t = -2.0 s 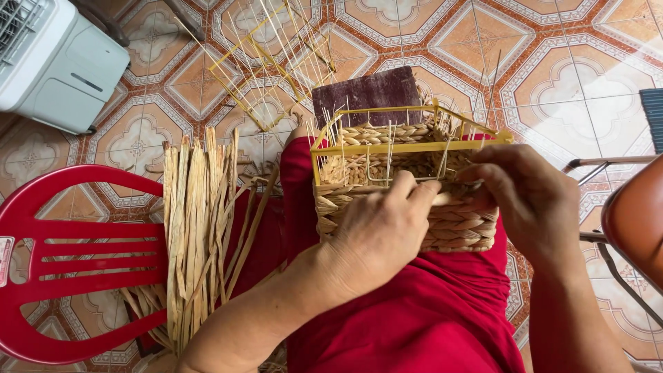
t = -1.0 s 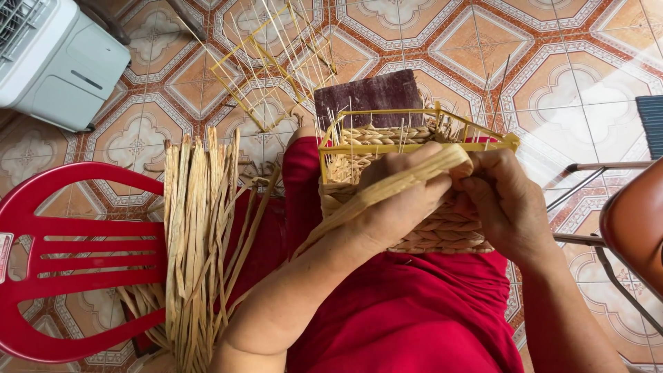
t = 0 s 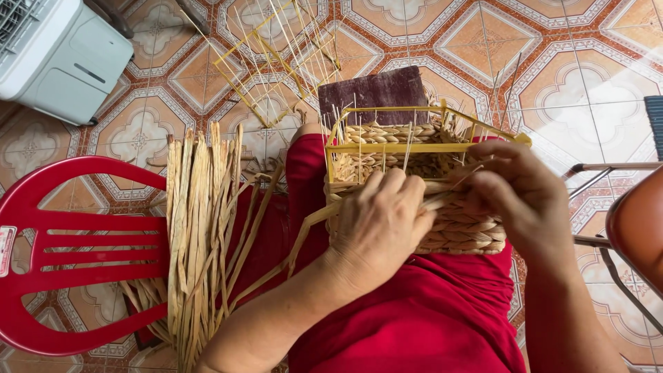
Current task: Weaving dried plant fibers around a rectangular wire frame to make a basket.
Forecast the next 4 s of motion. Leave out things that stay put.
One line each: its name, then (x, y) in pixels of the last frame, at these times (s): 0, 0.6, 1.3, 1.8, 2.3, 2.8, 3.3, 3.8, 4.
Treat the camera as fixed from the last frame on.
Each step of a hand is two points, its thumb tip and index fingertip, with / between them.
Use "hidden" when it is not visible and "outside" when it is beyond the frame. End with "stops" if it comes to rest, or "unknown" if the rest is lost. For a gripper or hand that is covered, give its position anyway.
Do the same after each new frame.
dried fiber strand: (316, 218) (367, 198) (414, 221) hidden hidden hidden hidden hidden hidden
left hand: (432, 214)/(410, 198) (437, 258)/(420, 231) (406, 196)/(403, 185) (423, 186)/(427, 174) (427, 200)/(434, 184) (429, 200)/(430, 188) (427, 201)/(422, 184) (409, 205)/(408, 183) (403, 203)/(407, 182)
right hand: (483, 175)/(478, 155) (442, 186)/(445, 174) (441, 192)/(435, 177) (452, 208)/(436, 182) (431, 168)/(412, 171) (430, 190)/(415, 197) (432, 195)/(414, 199) (420, 185)/(413, 190) (422, 176)/(414, 187)

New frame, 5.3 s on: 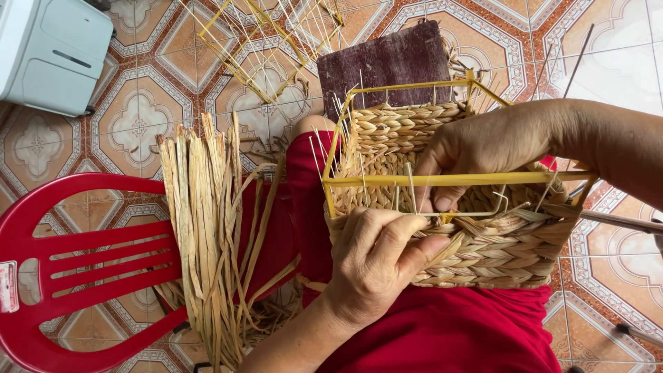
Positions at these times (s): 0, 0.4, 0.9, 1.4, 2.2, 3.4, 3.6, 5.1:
woven basket on yellow wire frame: (448, 189) (447, 187) (451, 189) (457, 202) (464, 206) (452, 204) (446, 205) hidden
dried fiber strand: hidden hidden hidden (428, 226) (441, 217) (427, 230) stops
left hand: (446, 239)/(425, 223) (458, 224)/(432, 218) (434, 235)/(426, 211) (437, 222)/(420, 220) (418, 239)/(409, 245) (426, 233)/(402, 234) (411, 228)/(388, 238) (246, 177)/(237, 172)
right hand: (434, 213)/(424, 214) (428, 201)/(385, 178) (580, 179)/(573, 161) (494, 220)/(518, 193) (489, 205)/(515, 179) (479, 208)/(510, 182) (467, 204)/(507, 183) unknown

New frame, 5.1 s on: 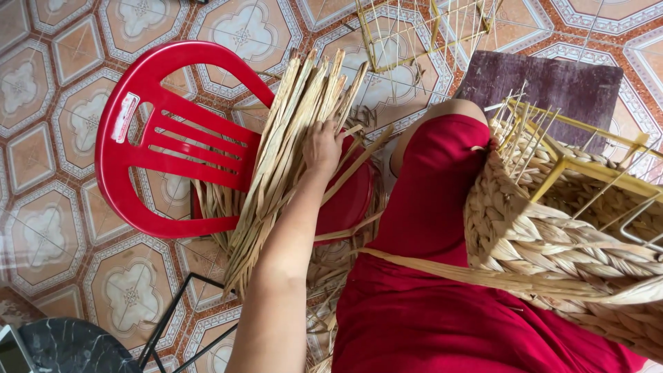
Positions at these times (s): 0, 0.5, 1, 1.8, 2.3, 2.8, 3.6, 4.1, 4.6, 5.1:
woven basket on yellow wire frame: hidden hidden (609, 245) outside outside outside outside outside outside outside
long dried fiber strand: hidden (291, 94) (282, 20) (476, 269) (508, 298) (479, 281) (464, 299) (457, 333) (462, 318) outside
left hand: (341, 136)/(335, 128) (309, 107)/(303, 106) (275, 66)/(275, 75) outside outside (649, 283)/outside (627, 265)/(632, 270) (616, 297)/(653, 285) (612, 305)/(630, 277) (602, 328)/(602, 259)

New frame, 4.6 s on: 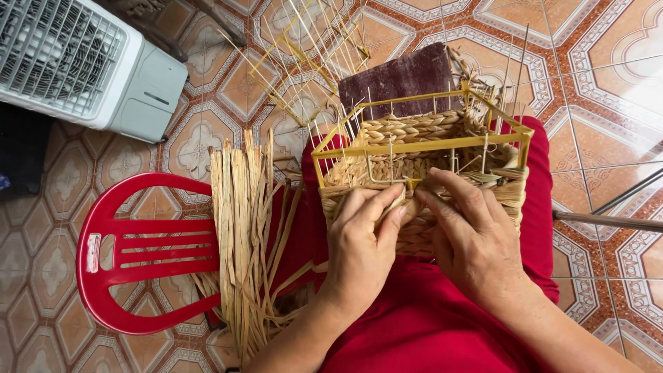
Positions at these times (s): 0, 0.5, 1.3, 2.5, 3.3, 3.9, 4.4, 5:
woven basket on yellow wire frame: (423, 172) (427, 166) (431, 169) (427, 173) (430, 178) (436, 177) (433, 175) (427, 174)
long dried fiber strand: (300, 275) (401, 290) (388, 296) (369, 291) (365, 314) (361, 298) (364, 294) (385, 194)
left hand: (404, 212)/(398, 187) (417, 233)/(401, 183) (400, 222)/(415, 189) (405, 203)/(415, 187) (413, 192)/(411, 184) (406, 208)/(421, 191) (408, 202)/(424, 189) (377, 196)/(362, 178)
right hand: (445, 223)/(423, 187) (446, 220)/(426, 186) (445, 201)/(441, 183) (437, 199)/(435, 184) (439, 204)/(435, 188) (445, 201)/(443, 189) (438, 200)/(444, 183) (446, 181)/(452, 176)

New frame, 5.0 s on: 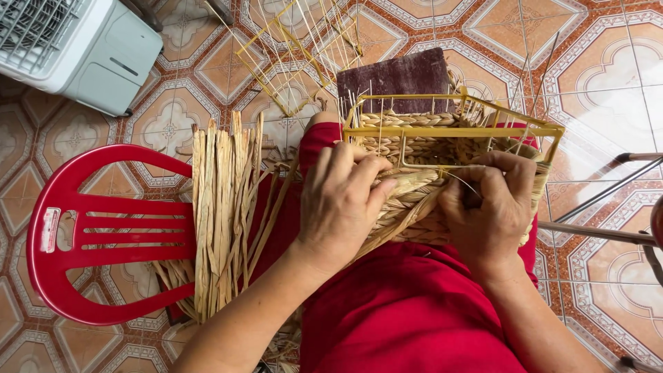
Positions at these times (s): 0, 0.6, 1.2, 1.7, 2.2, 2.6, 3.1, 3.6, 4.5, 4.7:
woven basket on yellow wire frame: (448, 168) (446, 166) (431, 160) (438, 161) (437, 160) (442, 160) (443, 165) (442, 167) (444, 164) (448, 165)
dried fiber strand: (399, 226) (399, 226) (399, 226) (399, 226) (405, 218) (391, 231) (372, 247) (375, 235) (379, 215) (392, 222)
long dried fiber strand: (404, 184) (417, 182) (411, 167) (411, 171) (388, 215) (367, 256) (235, 199) (251, 203) (234, 201) (234, 201)
left hand: (395, 186)/(384, 165) (427, 217)/(400, 179) (405, 191)/(401, 180) (390, 174)/(382, 178) (424, 164)/(426, 149) (419, 222)/(442, 205) (343, 177)/(336, 176) (395, 184)/(399, 166) (402, 164)/(394, 170) (412, 193)/(394, 203)
right hand: (459, 178)/(468, 173) (457, 182)/(463, 166) (462, 118)/(453, 99) (446, 183)/(438, 151) (453, 160)/(451, 149) (431, 176)/(428, 147) (444, 161)/(443, 160) (450, 159)/(444, 156) (435, 168)/(432, 161) (435, 162)/(425, 157)

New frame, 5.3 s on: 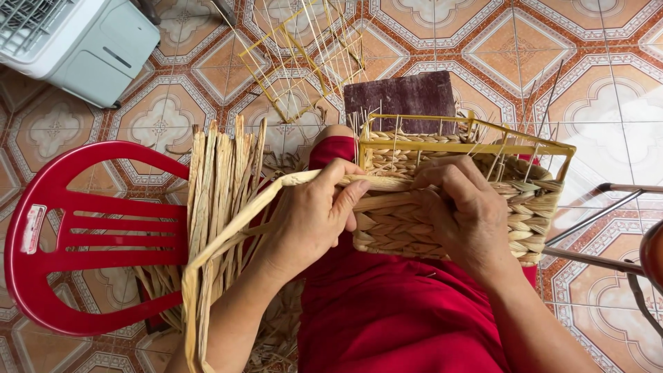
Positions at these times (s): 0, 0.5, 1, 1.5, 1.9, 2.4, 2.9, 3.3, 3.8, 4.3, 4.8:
dried fiber strand: (378, 203) (381, 205) (387, 197) (326, 180) (308, 156) (318, 209) (246, 107) (277, 164) (236, 213) (241, 92) (403, 82)
long dried fiber strand: (254, 207) (235, 192) (230, 187) (185, 199) (219, 203) (218, 188) (221, 228) (236, 248) (267, 258) (297, 267) (324, 275)
left hand: (366, 182)/(364, 180) (372, 215)/(358, 193) (378, 206)/(389, 179) (274, 173)/(330, 179) (370, 172)/(375, 160) (393, 175)/(400, 169) (353, 183)/(351, 132) (364, 197)/(349, 182) (366, 202)/(357, 191) (367, 222)/(358, 220) (369, 172)/(383, 154)
right hand: (419, 191)/(423, 183) (425, 182)/(429, 178) (446, 181)/(445, 171) (403, 183)/(414, 176) (409, 179)/(412, 170) (420, 170)/(420, 168) (407, 179)/(393, 164) (412, 170)/(410, 173) (373, 216)/(372, 182) (385, 178)/(397, 160) (395, 209)/(386, 176)

